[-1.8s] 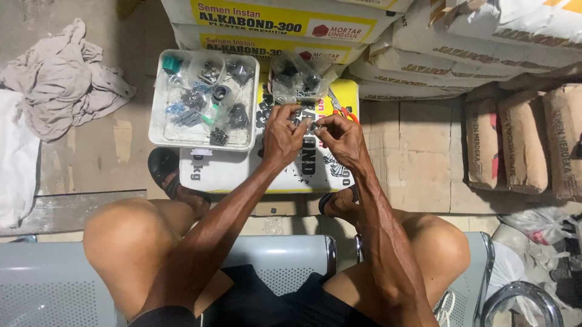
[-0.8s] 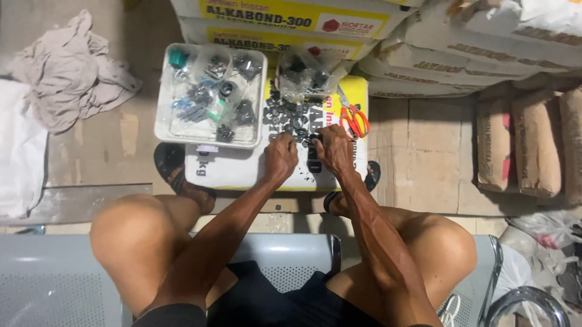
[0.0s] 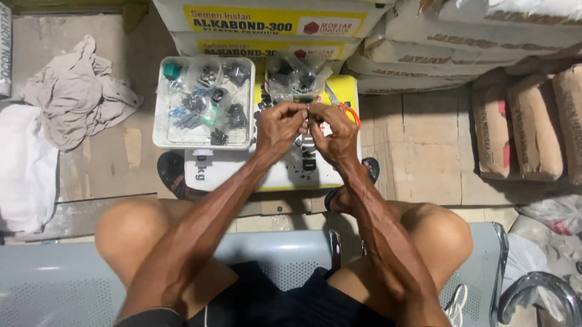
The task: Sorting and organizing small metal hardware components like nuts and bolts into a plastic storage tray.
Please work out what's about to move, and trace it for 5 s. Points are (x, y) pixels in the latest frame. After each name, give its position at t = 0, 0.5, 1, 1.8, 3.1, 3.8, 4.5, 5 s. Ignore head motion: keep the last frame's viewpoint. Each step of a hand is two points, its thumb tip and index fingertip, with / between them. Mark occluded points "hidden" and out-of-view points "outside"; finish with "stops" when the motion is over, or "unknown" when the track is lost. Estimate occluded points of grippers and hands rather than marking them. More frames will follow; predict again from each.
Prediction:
small metal screw: hidden hidden hidden hidden hidden hidden (291, 125) (308, 99)
left hand: (305, 113)/(307, 108) (313, 127)/(316, 122) (282, 150)/(285, 150) (289, 130)/(300, 119) (298, 125)/(297, 126) (286, 163)/(288, 161) (282, 141)/(286, 137) (295, 106)/(299, 115)
right hand: (312, 118)/(309, 111) (315, 134)/(320, 134) (322, 145)/(323, 141) (305, 122)/(303, 115) (304, 131)/(304, 123) (318, 141)/(316, 136) (299, 126)/(292, 118) (318, 106)/(313, 97)

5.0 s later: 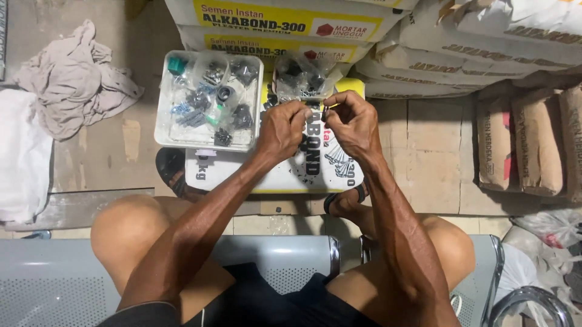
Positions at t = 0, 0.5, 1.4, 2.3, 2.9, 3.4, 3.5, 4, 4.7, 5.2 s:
small metal screw: hidden hidden hidden hidden (352, 134) (311, 128) (309, 127) (310, 121) hidden hidden
left hand: (306, 112)/(310, 122) (310, 119)/(317, 129) (286, 144)/(289, 146) (292, 154)/(295, 148) (292, 157)/(293, 160) (301, 117)/(299, 114) (302, 118)/(299, 115) (303, 114)/(306, 111) (294, 137)/(300, 133) (300, 152)/(297, 154)
right hand: (330, 114)/(326, 104) (324, 120)/(321, 118) (332, 154)/(330, 146) (326, 122)/(322, 118) (346, 136)/(358, 127) (315, 133)/(312, 124) (315, 135)/(312, 126) (317, 127)/(312, 121) (313, 131)/(314, 129) (330, 144)/(327, 142)

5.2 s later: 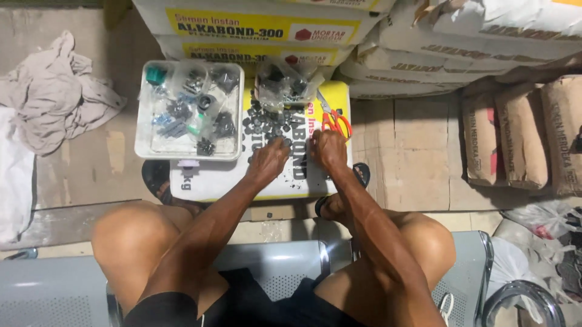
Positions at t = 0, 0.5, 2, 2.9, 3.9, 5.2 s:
small metal screw: hidden hidden hidden (311, 129) (291, 128) hidden
left hand: (285, 154)/(283, 157) (291, 139)/(294, 137) (276, 151)/(278, 147) (283, 134)/(287, 132) (287, 128)/(292, 124) (280, 149)/(283, 144)
right hand: (315, 145)/(313, 143) (314, 136)/(309, 127) (301, 138)/(302, 133) (317, 127)/(310, 129) (293, 129)/(297, 116) (304, 152)/(302, 150)

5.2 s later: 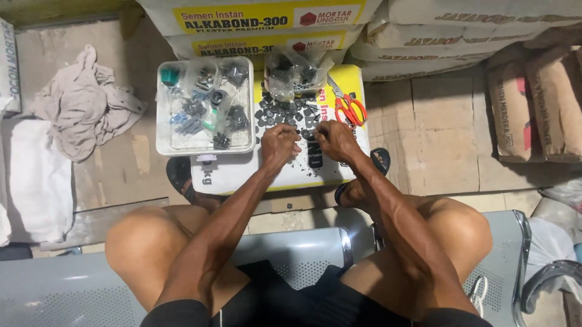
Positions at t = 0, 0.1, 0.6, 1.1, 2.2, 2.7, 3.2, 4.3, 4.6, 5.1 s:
small metal screw: hidden hidden (301, 128) (301, 129) (305, 129) (304, 124) (312, 125) hidden hidden hidden
small metal screw: hidden hidden hidden hidden hidden hidden hidden (317, 134) (309, 129) (298, 130)
left hand: (292, 137)/(296, 132) (293, 136)/(295, 132) (290, 125)/(290, 121) (293, 127)/(289, 124) (295, 127)/(296, 125) (300, 126)/(303, 126) (307, 137)/(310, 131) (297, 132)/(300, 134) (290, 126)/(292, 124) (291, 122)/(292, 120)
right hand: (317, 138)/(315, 137) (311, 130)/(308, 128) (310, 127)/(303, 122) (308, 129)/(302, 126) (312, 129)/(306, 128) (309, 129)/(308, 125) (313, 127)/(315, 120) (321, 129)/(317, 133) (310, 127)/(308, 128) (307, 131)/(300, 126)

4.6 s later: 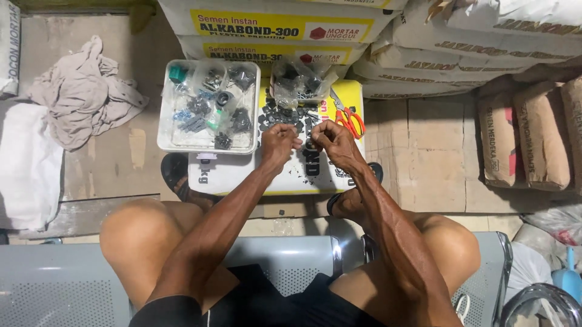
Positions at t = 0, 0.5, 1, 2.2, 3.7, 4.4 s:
left hand: (293, 132)/(295, 130) (295, 129)/(296, 127) (297, 128)/(298, 127) (305, 154)/(305, 156) (298, 134)/(298, 129) (308, 137)/(313, 133)
right hand: (313, 135)/(311, 135) (309, 138)/(303, 133) (312, 134)/(306, 131) (339, 160)/(331, 154) (309, 142)/(305, 137) (312, 137)/(311, 130)

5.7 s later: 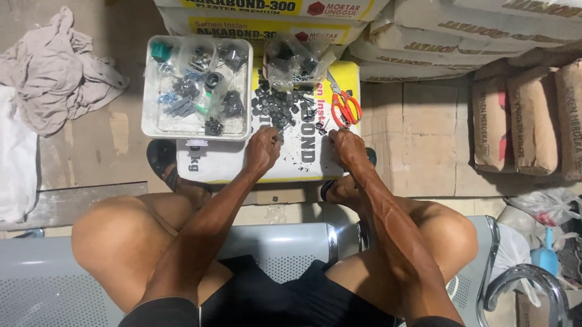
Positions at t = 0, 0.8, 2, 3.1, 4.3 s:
small metal screw: hidden (304, 135) (305, 122) hidden hidden
small black washer: (277, 137) (294, 127) hidden hidden hidden
small black washer: hidden hidden hidden (276, 138) (295, 122)
left hand: (278, 143)/(277, 143) (292, 129)/(292, 124) (283, 123)/(288, 121) (276, 145)/(275, 138) (293, 120)/(290, 117)
right hand: (333, 146)/(329, 142) (307, 134)/(303, 130) (306, 124)/(307, 122) (335, 142)/(334, 142) (309, 128)/(304, 122)

